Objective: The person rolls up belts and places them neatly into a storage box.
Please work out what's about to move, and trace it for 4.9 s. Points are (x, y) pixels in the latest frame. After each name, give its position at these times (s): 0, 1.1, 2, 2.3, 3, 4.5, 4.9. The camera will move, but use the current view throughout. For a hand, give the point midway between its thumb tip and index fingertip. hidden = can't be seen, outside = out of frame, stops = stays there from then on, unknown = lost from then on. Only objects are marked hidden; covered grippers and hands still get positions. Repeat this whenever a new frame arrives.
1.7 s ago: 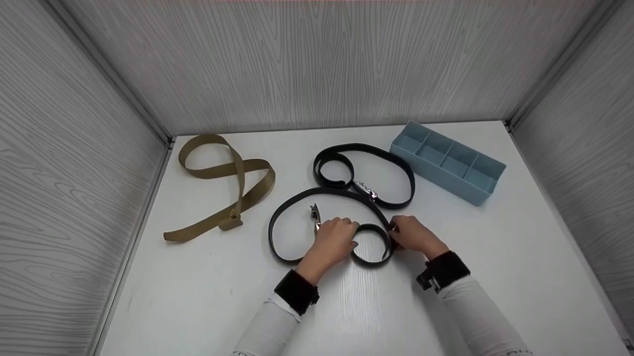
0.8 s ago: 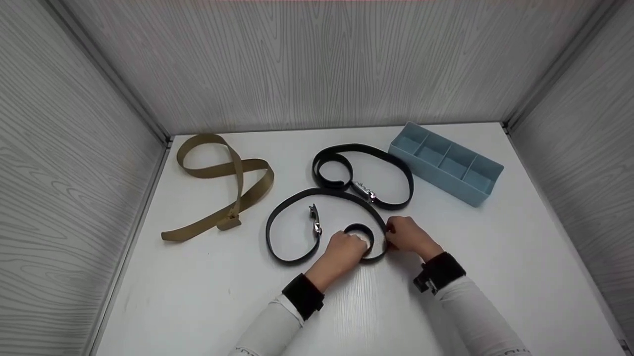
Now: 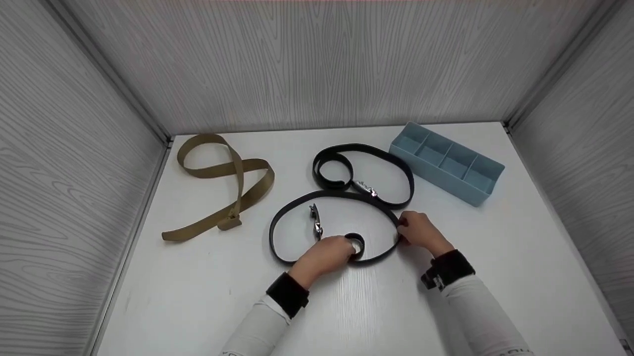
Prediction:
left hand: (343, 253) (344, 256) (342, 247) (347, 243) (349, 241) (336, 236) (337, 231)
right hand: (395, 223) (366, 247) (363, 256) (361, 257) (364, 261) (354, 253) (357, 251)

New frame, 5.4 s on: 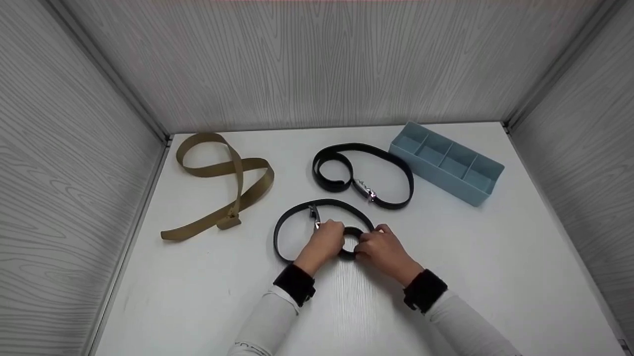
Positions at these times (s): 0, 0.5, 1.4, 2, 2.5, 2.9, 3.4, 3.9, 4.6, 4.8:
black leather belt with metal buckle: (350, 231) (351, 236) (352, 233) (351, 231) (350, 230) (350, 233) (349, 231) (349, 234) (342, 244) (341, 246)
right hand: (352, 250) (356, 249) (357, 247) (356, 246) (354, 248) (356, 250) (351, 251) (351, 256) (374, 246) (380, 251)

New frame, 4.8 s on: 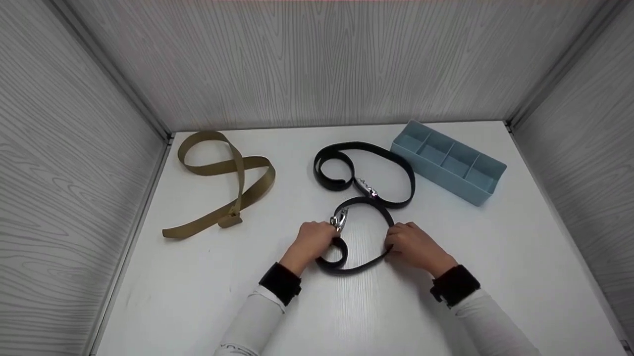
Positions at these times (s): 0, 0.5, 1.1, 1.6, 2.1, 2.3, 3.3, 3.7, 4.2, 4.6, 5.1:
black leather belt with metal buckle: (342, 245) (335, 243) (333, 244) (335, 243) (334, 234) (334, 232) (335, 232) (336, 233) (335, 232) (332, 244) (333, 246)
left hand: (329, 236) (320, 225) (319, 225) (330, 230) (328, 229) (324, 228) (319, 230) (324, 229) (319, 231) (315, 229) (314, 230)
right hand: (381, 250) (392, 252) (348, 266) (337, 243) (340, 245) (339, 247) (341, 244) (339, 250) (340, 254) (377, 248) (397, 252)

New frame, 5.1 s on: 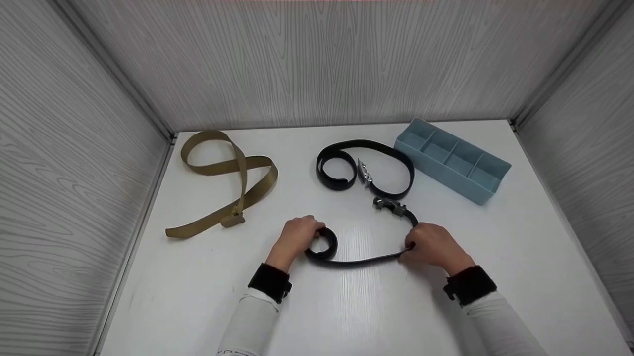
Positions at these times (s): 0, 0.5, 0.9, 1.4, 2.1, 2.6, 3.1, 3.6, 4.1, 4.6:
right hand: (400, 252) (420, 238) (414, 229) (388, 238) (343, 250) (339, 245) stops

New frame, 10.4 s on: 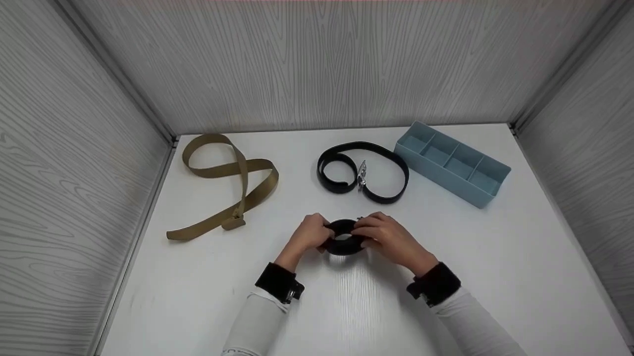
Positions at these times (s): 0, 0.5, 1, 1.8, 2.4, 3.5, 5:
black leather belt with metal buckle: (344, 237) (342, 235) (341, 240) (346, 233) (355, 227) (361, 228) (499, 149)
left hand: (328, 231) (324, 232) (324, 234) (328, 214) (342, 220) (341, 215) (308, 230)
right hand: (353, 234) (353, 232) (351, 235) (354, 230) (359, 221) (361, 223) (500, 139)

